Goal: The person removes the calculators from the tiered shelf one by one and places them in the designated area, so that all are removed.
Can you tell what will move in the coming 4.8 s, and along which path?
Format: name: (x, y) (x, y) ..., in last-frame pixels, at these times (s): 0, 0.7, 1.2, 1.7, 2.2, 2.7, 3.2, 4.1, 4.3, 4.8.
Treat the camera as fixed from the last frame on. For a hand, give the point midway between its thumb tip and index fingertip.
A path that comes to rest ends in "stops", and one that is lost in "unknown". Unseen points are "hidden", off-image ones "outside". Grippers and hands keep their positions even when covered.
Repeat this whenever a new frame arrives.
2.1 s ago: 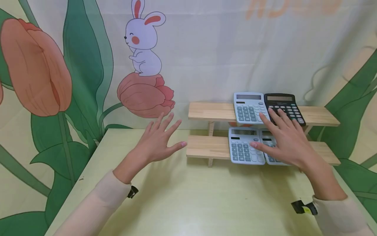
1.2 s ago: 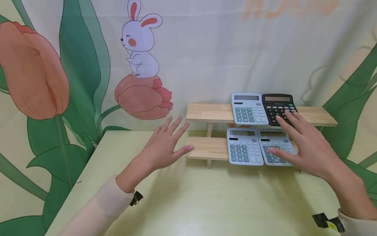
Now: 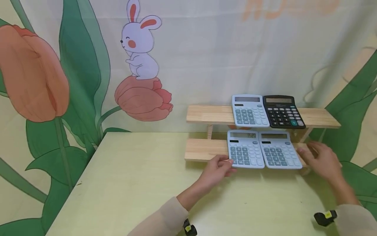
light blue calculator: (245, 149) (242, 150) (242, 154) (240, 155) (205, 150) (145, 138) (131, 140) (133, 144) stops
left hand: (227, 155) (228, 154) (229, 157) (226, 158) (191, 149) (137, 139) (124, 144) (125, 148) (126, 148) (127, 143)

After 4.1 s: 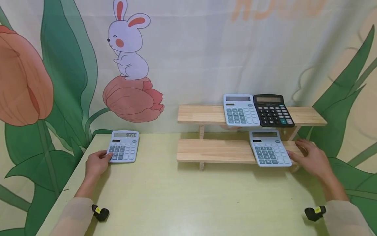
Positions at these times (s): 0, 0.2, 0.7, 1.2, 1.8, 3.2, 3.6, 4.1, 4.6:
light blue calculator: (269, 148) (269, 148) (269, 148) (269, 148) (269, 148) (270, 148) (269, 150) (266, 152) (269, 156)
left hand: (115, 150) (116, 150) (117, 145) (175, 137) (237, 152) (258, 160) (255, 157) (250, 157) (255, 161)

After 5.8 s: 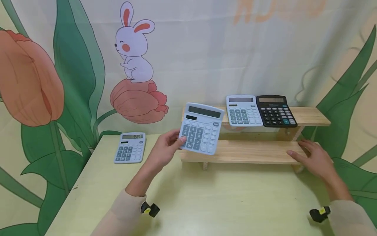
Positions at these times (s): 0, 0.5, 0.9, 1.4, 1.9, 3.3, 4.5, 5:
light blue calculator: (201, 128) (168, 122) (158, 131) (160, 143) (162, 147) (159, 149) stops
left hand: (187, 133) (159, 129) (151, 137) (152, 147) (154, 150) (150, 154) (173, 131) (203, 131)

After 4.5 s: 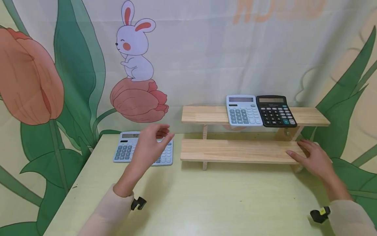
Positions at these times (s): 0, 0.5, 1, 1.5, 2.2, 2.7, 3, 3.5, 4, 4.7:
light blue calculator: (244, 110) (244, 110) (244, 110) (244, 110) (244, 111) (240, 115) (237, 118) (237, 122) (229, 132) (195, 145)
left hand: (173, 131) (203, 131) (218, 128) (226, 126) (229, 122) (228, 124) (225, 122) (224, 125) (214, 135) (184, 144)

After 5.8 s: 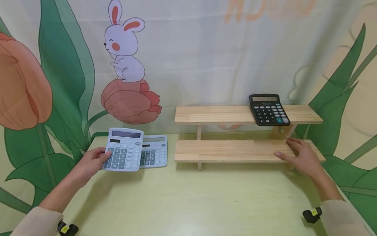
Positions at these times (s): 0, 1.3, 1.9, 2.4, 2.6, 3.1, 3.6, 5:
light blue calculator: (124, 149) (116, 175) stops
left hand: (119, 149) (110, 172) (109, 174) (108, 168) (115, 161) (157, 146) (201, 136) (244, 127)

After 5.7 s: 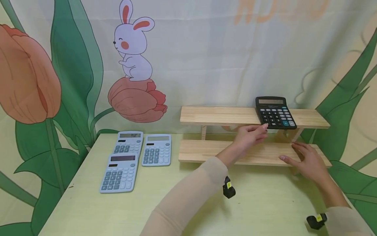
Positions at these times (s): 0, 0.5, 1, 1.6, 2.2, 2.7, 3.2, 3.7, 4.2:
black calculator: (275, 113) (275, 113) (275, 112) (274, 113) (274, 117) (274, 117) (275, 125) (256, 133) (219, 145)
left hand: (260, 125) (260, 124) (258, 124) (257, 125) (256, 128) (260, 125) (259, 130) (240, 140) (207, 147)

